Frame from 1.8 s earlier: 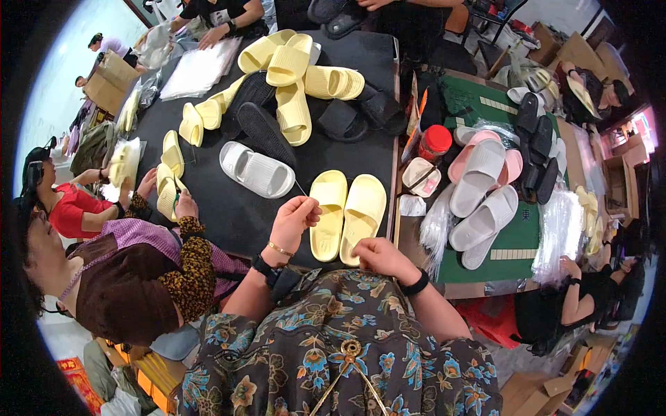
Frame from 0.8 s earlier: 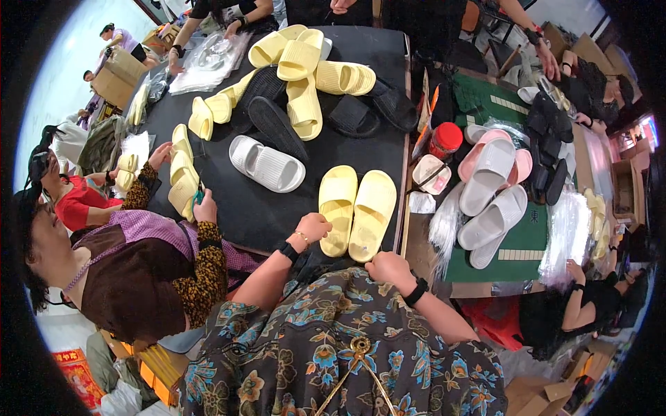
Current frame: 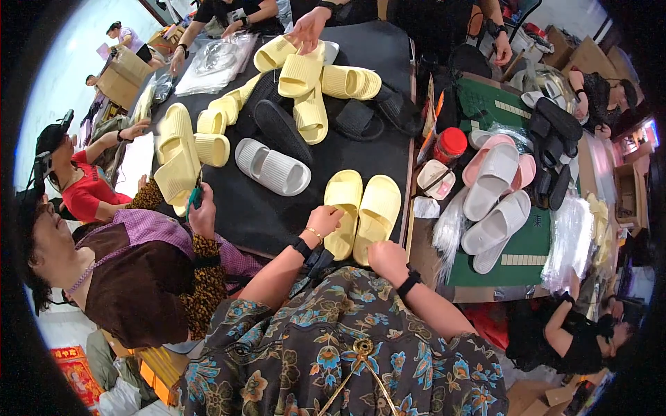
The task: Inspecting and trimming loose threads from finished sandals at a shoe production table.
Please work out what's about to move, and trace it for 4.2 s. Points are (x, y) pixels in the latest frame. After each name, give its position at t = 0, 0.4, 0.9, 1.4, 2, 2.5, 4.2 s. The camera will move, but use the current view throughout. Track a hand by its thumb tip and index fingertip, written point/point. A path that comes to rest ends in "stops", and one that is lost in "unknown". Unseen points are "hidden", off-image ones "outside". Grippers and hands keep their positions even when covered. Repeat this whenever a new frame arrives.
thin clear plastic tie: hidden (327, 177) (327, 168) (336, 165) (345, 161) (370, 193) (370, 193)
left hand: (341, 213)/(339, 217) (329, 193)/(326, 194) (335, 180)/(326, 173) (334, 175)/(328, 168) (344, 168)/(343, 163) (367, 192)/(366, 190) (365, 196)/(364, 193)
right hand: (371, 250)/(377, 255) (372, 224)/(375, 222) (386, 226)/(383, 220) (399, 190)/(408, 197) (401, 173)/(401, 177) (379, 188)/(376, 183) (375, 192)/(374, 191)

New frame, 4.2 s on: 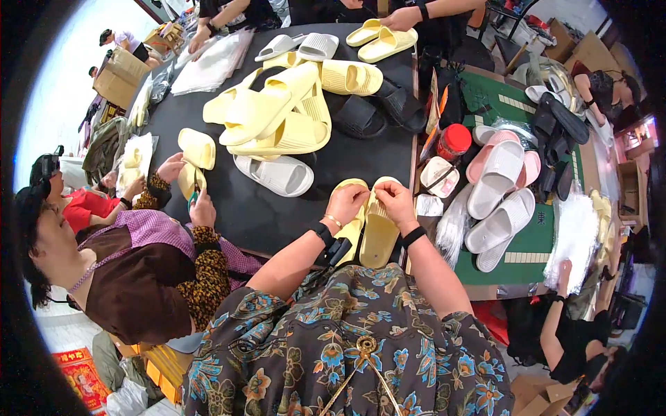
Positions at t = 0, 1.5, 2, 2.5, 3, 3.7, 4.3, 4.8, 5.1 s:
yellow slide sandal: (349, 223) (343, 222) (344, 220) (345, 214) (481, 180) (477, 191) stops
yellow slide sandal: (380, 226) (381, 221) (386, 215) (386, 212) (512, 187) (526, 168) stops
yellow ribbed slide sandal: (253, 118) (253, 118) (258, 116) (275, 114) (317, 175) (319, 195) (349, 206) stops
yellow ribbed slide sandal: (286, 94) (286, 94) (287, 88) (323, 86) (383, 190) (400, 218) (386, 217) stops
left hand: (367, 195)/(366, 191) (276, 140)/(286, 144) (237, 133)/(252, 133) (250, 144)/(261, 137) (277, 182)/(291, 180) (281, 186)/(289, 176) (341, 202)/(327, 180) (361, 215)/(360, 203) (387, 223)/(388, 223)
right hand: (377, 190)/(376, 189) (466, 169)/(466, 168) (350, 220)/(365, 223) (353, 214)/(363, 219) (494, 195)/(494, 198) (437, 218)/(436, 217) (408, 202)/(418, 195) (398, 181)/(399, 178) (383, 182)/(374, 179)

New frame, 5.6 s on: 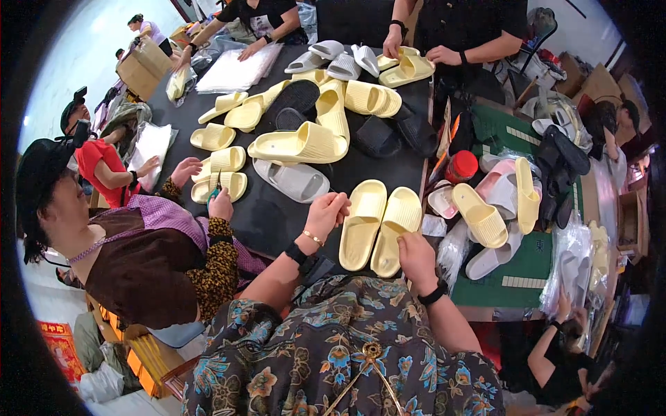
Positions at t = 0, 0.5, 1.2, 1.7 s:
thin clear plastic tie: (366, 218) (365, 261) (373, 231) (375, 235)
left hand: (345, 197)/(350, 207) (354, 247)/(346, 257) (359, 230)/(356, 225) (358, 242)/(357, 230)
right hand: (397, 243)/(399, 244) (378, 278)/(385, 279) (389, 240)/(392, 244) (394, 238)/(396, 243)

